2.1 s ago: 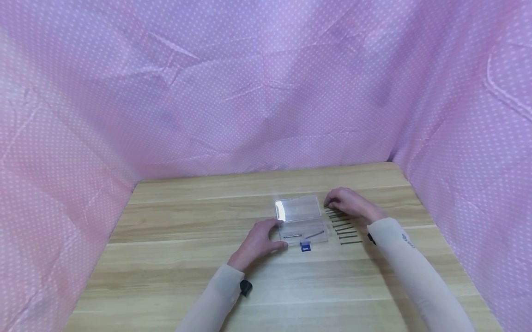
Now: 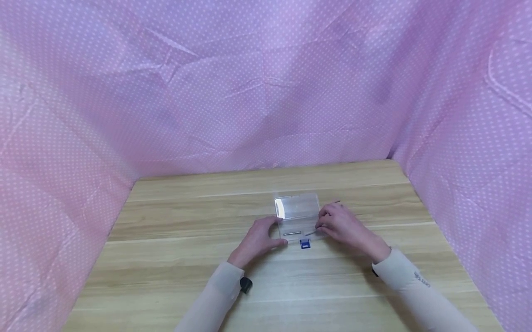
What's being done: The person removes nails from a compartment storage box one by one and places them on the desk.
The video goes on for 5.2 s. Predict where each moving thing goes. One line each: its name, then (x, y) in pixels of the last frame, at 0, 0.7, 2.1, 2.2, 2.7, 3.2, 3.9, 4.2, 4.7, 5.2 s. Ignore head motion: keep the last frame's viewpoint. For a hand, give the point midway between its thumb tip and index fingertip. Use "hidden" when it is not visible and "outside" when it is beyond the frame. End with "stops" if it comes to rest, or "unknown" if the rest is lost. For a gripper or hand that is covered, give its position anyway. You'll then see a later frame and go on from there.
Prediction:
dark metal nail: (313, 232) (313, 232) hidden hidden hidden hidden hidden hidden (313, 226) (314, 221)
right hand: (318, 232) (315, 236) (317, 234) (316, 234) (316, 234) (311, 238) (309, 238) (309, 236) (309, 230) (310, 226)

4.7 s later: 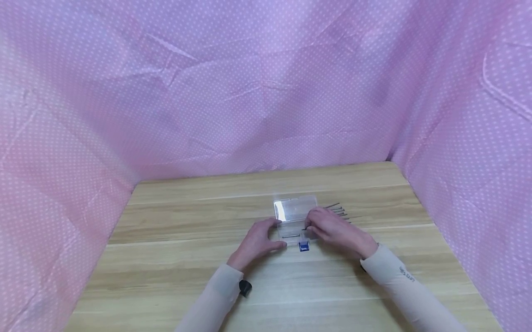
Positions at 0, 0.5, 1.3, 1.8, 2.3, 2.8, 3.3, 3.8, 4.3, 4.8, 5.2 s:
dark metal nail: (311, 227) (312, 223) (322, 207) (327, 200) (331, 195) (331, 194) (330, 196) (329, 199) stops
right hand: (307, 231) (308, 228) (318, 211) (324, 202) stops

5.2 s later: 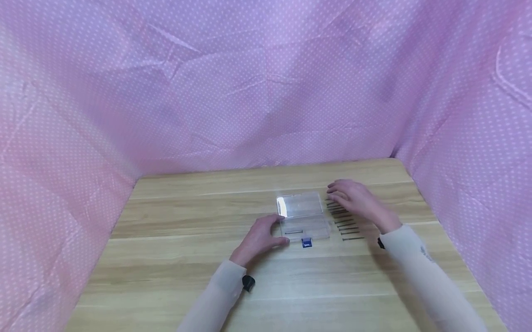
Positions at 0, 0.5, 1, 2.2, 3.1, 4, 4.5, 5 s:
left hand: (285, 231) (285, 231) (284, 231) (286, 233) (294, 238) stops
right hand: (328, 196) (323, 203) (321, 218) (319, 227) stops

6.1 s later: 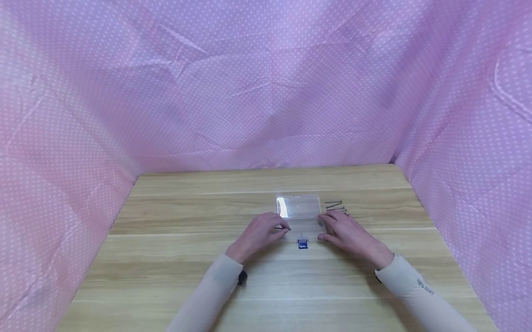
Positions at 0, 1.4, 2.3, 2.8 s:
dark metal nail: (283, 228) (259, 219) (258, 223) hidden
left hand: (287, 233) (262, 224) (261, 224) unknown

